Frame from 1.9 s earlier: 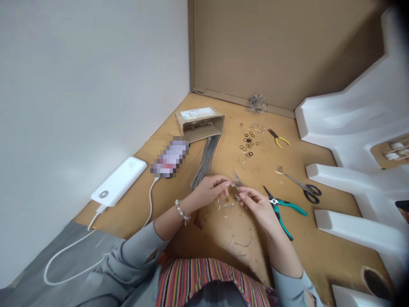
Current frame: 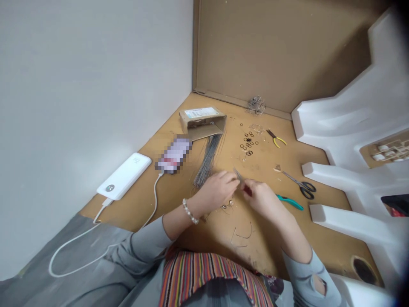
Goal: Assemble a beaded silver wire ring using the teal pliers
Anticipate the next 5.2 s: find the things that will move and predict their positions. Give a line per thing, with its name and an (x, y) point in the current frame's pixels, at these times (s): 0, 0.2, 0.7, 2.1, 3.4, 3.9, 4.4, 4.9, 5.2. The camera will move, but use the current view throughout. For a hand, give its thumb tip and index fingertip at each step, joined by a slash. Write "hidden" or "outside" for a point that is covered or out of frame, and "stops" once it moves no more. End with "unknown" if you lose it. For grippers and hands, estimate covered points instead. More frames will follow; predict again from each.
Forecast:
teal-handled pliers: (281, 200) (281, 200) (281, 200) (281, 200) (275, 201) (272, 199) (260, 191) stops
left hand: (234, 186)/(236, 184) (234, 191)/(230, 194) (233, 189)/(232, 191) (236, 186)/(232, 188) (232, 179)/(229, 181) (231, 178)/(228, 181) (233, 181)/(228, 183) stops
right hand: (247, 191)/(243, 192) (242, 190)/(239, 193) (235, 191)/(236, 192) (235, 189)/(237, 190) (281, 215)/(284, 196) (274, 204)/(274, 193) (263, 191)/(264, 183) (263, 190)/(263, 182) (267, 194)/(263, 187)

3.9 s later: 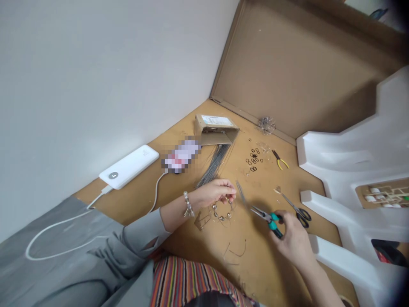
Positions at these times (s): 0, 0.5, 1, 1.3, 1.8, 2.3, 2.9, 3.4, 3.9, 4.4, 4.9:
teal-handled pliers: (273, 221) (265, 211) (265, 211) (264, 212) (270, 213) (270, 214) (264, 214) (265, 214) (263, 217) (274, 217) (277, 218)
left hand: (238, 192)/(233, 193) (239, 195)/(233, 195) (239, 196)/(233, 196) (238, 196)/(233, 196) (238, 199)/(235, 198) (237, 198)/(230, 200) (239, 196)/(231, 202) (239, 197)/(231, 202) (239, 201)/(232, 207) (240, 194)/(232, 199) (241, 199)/(233, 203)
right hand: (272, 225)/(273, 214) (265, 210)/(267, 203) (265, 209)/(267, 202) (268, 214)/(265, 207) (280, 220)/(275, 218) (273, 214)/(271, 201) (274, 212)/(265, 201) (275, 213)/(266, 205) (270, 224)/(270, 223) (271, 218)/(278, 219) (269, 213)/(267, 208)

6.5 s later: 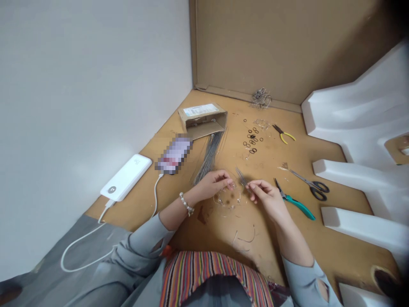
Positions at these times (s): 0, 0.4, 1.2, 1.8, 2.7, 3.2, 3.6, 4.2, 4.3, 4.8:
beaded silver wire ring: (229, 194) (227, 192) (229, 193) (231, 196) (231, 196) (231, 202) (229, 201) (228, 205) stops
left hand: (234, 181)/(231, 185) (233, 178)/(230, 182) (234, 178)/(233, 183) (232, 178)/(232, 182) (236, 182)/(231, 187) (236, 184)/(230, 186) (235, 184)/(230, 187) (235, 185)/(230, 189) (235, 186)/(230, 189) (235, 189)/(240, 191)
right hand: (250, 184)/(248, 186) (249, 189)/(248, 193) (242, 195)/(239, 197) (243, 193)/(239, 195) (248, 188)/(246, 186) (245, 192)/(244, 192) (242, 194)/(239, 196) (239, 198)/(233, 199) (239, 199)/(233, 199) (241, 194)/(240, 197)

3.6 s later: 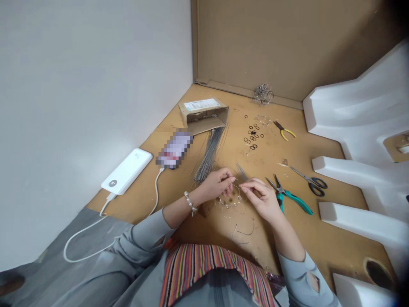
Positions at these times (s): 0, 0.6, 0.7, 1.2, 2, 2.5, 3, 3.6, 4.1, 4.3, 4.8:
left hand: (236, 179)/(231, 182) (236, 180)/(231, 184) (237, 180)/(231, 184) (236, 184)/(241, 186) (235, 175)/(234, 181) (238, 181)/(238, 184) (238, 183)/(241, 187) (238, 180)/(238, 184) (237, 179)/(238, 185) (237, 179)/(236, 186) (232, 173)/(232, 180)
right hand: (243, 189)/(240, 190) (240, 193)/(234, 193) (240, 193)/(233, 194) (242, 189)/(240, 192) (243, 186)/(241, 189) (241, 188)/(241, 191) (241, 188)/(241, 191) (240, 190)/(239, 193) (240, 190)/(239, 194) (239, 191)/(238, 194) (276, 204)/(286, 190)

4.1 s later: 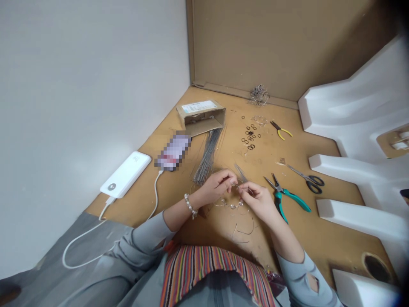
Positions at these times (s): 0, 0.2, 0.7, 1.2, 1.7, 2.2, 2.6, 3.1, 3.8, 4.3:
teal-handled pliers: (281, 193) (281, 193) (279, 193) (282, 195) (288, 204) (274, 201) (274, 201) (267, 201) (266, 201) (269, 202)
right hand: (238, 190)/(238, 193) (238, 190)/(237, 194) (275, 202)/(284, 188) (286, 207)/(288, 192) (292, 217)/(283, 203) (288, 208)/(276, 192) (289, 206)/(280, 191) (285, 205)/(275, 194) (288, 207)/(276, 196) (294, 211)/(278, 198)

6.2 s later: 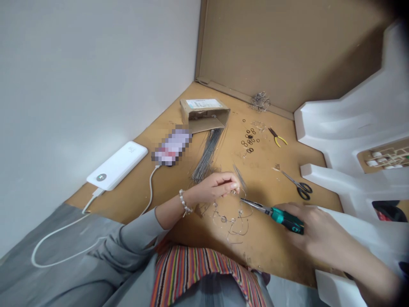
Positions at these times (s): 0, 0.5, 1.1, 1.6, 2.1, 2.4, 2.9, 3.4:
beaded silver wire ring: (230, 211) (230, 213) (236, 203) (232, 204) (233, 205) (232, 209) (239, 208) (240, 209)
teal-handled pliers: (277, 215) (279, 216) (281, 218) (283, 213) (267, 189) (247, 188) (260, 187) (267, 194)
left hand: (238, 185)/(237, 193) (239, 188)/(238, 195) (238, 182)/(238, 183) (236, 183)/(235, 183) (237, 187)/(238, 188) (238, 191)/(241, 192) (241, 193)/(241, 193) (241, 193)/(239, 197)

